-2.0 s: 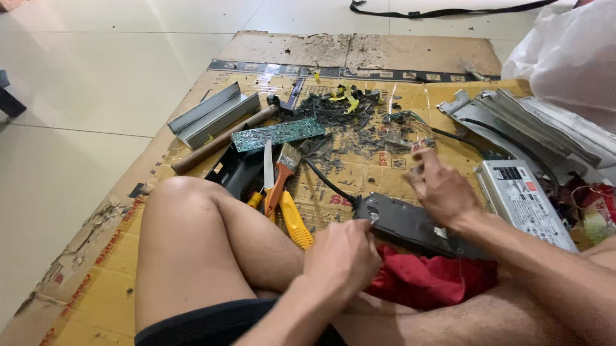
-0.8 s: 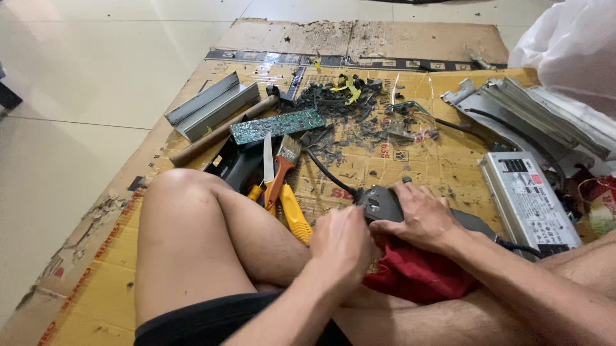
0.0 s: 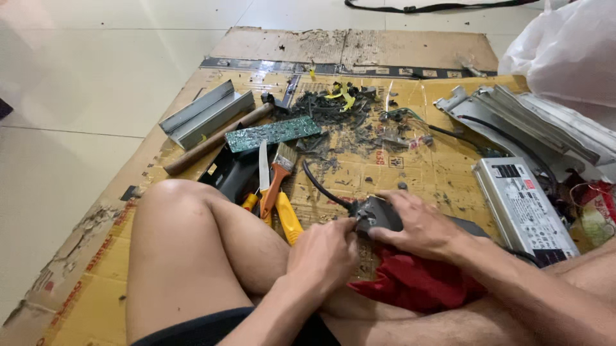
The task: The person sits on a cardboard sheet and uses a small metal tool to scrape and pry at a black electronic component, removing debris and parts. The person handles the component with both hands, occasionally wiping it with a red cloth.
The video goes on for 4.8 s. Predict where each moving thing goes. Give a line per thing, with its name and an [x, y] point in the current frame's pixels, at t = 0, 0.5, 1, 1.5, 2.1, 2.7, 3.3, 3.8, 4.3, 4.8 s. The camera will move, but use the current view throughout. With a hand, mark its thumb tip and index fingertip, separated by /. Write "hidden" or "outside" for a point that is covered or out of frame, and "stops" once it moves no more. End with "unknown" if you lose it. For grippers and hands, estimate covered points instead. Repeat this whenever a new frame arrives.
black potted electronic module with cables: [422, 226] [418, 226] [418, 227] [424, 230] [433, 231] [428, 232] [427, 229] stops
left hand: [352, 235]/[354, 236] [348, 247]/[355, 215] [353, 227]/[365, 218] [363, 233]/[365, 222] [365, 209]/[362, 222] [351, 216]/[356, 223] [349, 230]/[352, 230] [357, 230]/[346, 237] [358, 227]/[346, 239] [363, 234]/[350, 238]
right hand: [372, 234]/[376, 195] [360, 216]/[363, 204] [361, 209]/[365, 203] [366, 190]/[374, 192] [364, 203]/[359, 197] [364, 201]/[359, 201] [359, 201]/[361, 201] [358, 200]/[361, 201] [358, 192]/[360, 199] [361, 191]/[361, 195]

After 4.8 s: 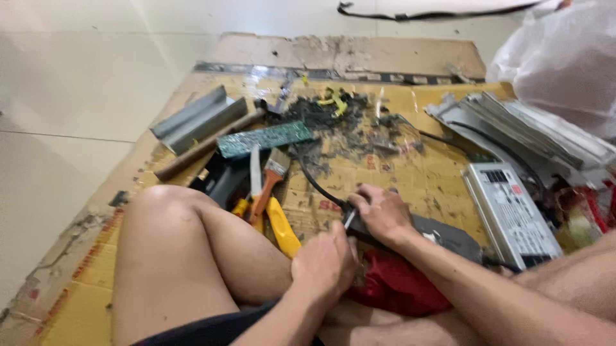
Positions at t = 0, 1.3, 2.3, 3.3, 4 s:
left hand: [353, 239]/[339, 243] [344, 230]/[334, 237] [343, 233]/[351, 227] [338, 239]/[349, 241] [354, 233]/[354, 235]
right hand: [351, 195]/[352, 200] [360, 215]/[363, 194] [358, 221]/[364, 194] [351, 236]/[358, 194] [359, 234]/[374, 199]

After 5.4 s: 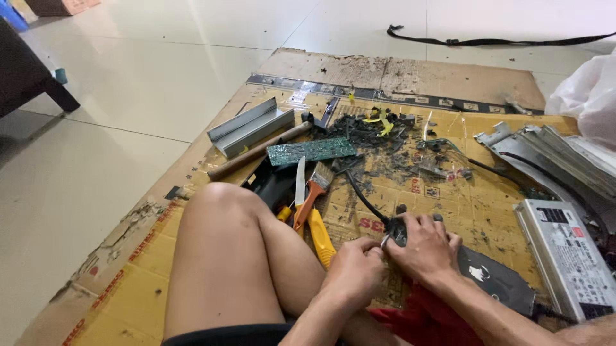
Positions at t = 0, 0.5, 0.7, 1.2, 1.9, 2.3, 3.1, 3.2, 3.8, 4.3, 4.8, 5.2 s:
small flat screwdriver: [383, 243] [382, 244] [381, 244] [381, 243] [386, 238] [381, 203] [381, 209] [380, 210] [380, 215] [379, 214] [381, 214] [383, 249]
left hand: [378, 250]/[387, 249] [378, 248]/[382, 246] [377, 249]/[382, 246] [379, 249]/[380, 245] [397, 248]/[388, 254] [410, 221]/[385, 223] [400, 225]/[379, 231] [400, 227]/[382, 235] [394, 225]/[382, 235] [393, 225]/[383, 236] [397, 226]/[385, 237] [382, 256]/[385, 258]
right hand: [388, 239]/[400, 222] [389, 238]/[390, 228] [390, 238]/[388, 227] [386, 239]/[389, 222] [386, 237]/[387, 223] [391, 247]/[401, 217] [387, 242]/[404, 213] [390, 245]/[402, 213] [394, 247]/[396, 234] [388, 241]/[391, 231] [392, 238]/[397, 233] [392, 255]/[417, 221]

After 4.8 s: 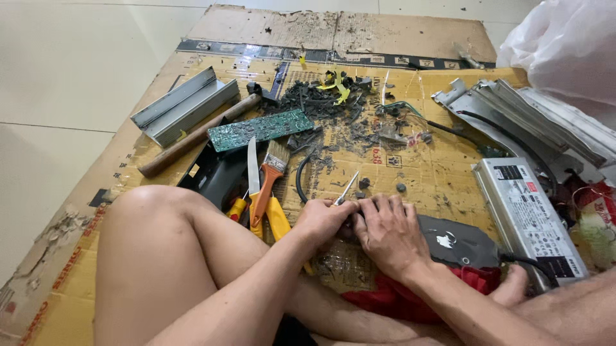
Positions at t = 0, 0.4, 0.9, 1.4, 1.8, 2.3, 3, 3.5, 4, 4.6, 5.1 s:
small flat screwdriver: [343, 196] [347, 240] [353, 246] [356, 245] [357, 244] [359, 243] [353, 248] [348, 251] [347, 233] [351, 235] [350, 229]
left hand: [360, 208]/[350, 220] [346, 249]/[351, 248] [346, 247]/[353, 253] [358, 246]/[357, 255] [369, 234]/[351, 242] [363, 262]/[359, 265] [346, 269]/[349, 261] [347, 266]/[351, 238] [339, 236]/[347, 234] [349, 241]/[358, 243] [346, 231]/[354, 229]
right hand: [357, 219]/[361, 212] [358, 239]/[381, 198] [358, 243]/[380, 202] [361, 241]/[379, 201] [362, 243]/[380, 203] [356, 237]/[378, 199] [357, 237]/[380, 198] [360, 237]/[379, 201] [359, 234]/[381, 199] [355, 221]/[365, 209] [366, 209]/[369, 208]

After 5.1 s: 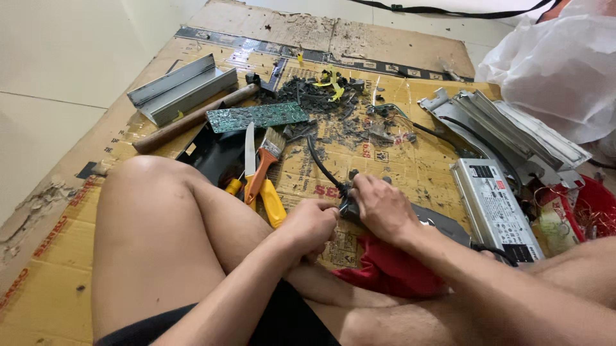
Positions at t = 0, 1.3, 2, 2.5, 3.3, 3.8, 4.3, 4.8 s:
small flat screwdriver: [340, 209] [333, 218] [336, 218] [339, 219] [339, 212] [344, 217] [336, 211] [328, 203]
left hand: [336, 209]/[343, 210] [329, 216]/[331, 223] [338, 231]/[343, 233] [336, 223]/[346, 222] [339, 217]/[346, 215] [342, 221]/[345, 216] [336, 214]/[342, 211] [339, 212]/[349, 211]
right hand: [355, 193]/[358, 193] [353, 224]/[370, 183] [356, 232]/[364, 188] [355, 229]/[367, 188] [358, 228]/[369, 188] stops

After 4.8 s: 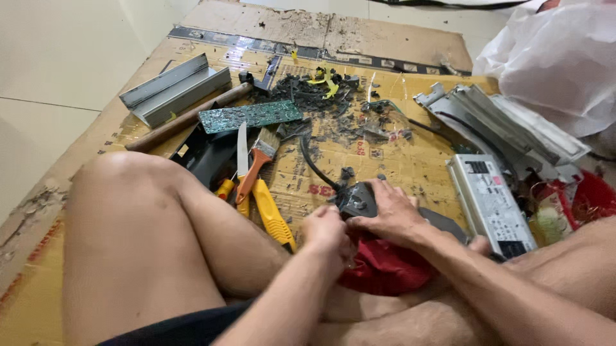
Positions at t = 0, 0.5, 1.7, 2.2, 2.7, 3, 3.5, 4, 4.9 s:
black potted electronic module with cables: [404, 214] [408, 215] [401, 216] [401, 216] [401, 216] [401, 216] [416, 223] [393, 231] [402, 227]
small flat screwdriver: [320, 202] [314, 195] [350, 206] [351, 206] [339, 208] [342, 206] [343, 207] [322, 198] [333, 199]
left hand: [332, 211]/[342, 209] [316, 202]/[317, 198] [350, 203]/[356, 209] [348, 206]/[357, 209] [338, 211]/[341, 214] [340, 213]/[341, 219] [338, 212]/[345, 215] [322, 200]/[327, 207] [329, 205]/[334, 212]
right hand: [353, 223]/[364, 184] [354, 224]/[366, 184] [391, 300]/[416, 311] [478, 288]/[471, 288] [416, 288]/[417, 288] [400, 240]/[395, 253] [350, 198]/[358, 184] [342, 198]/[343, 202] [378, 221]/[387, 231]

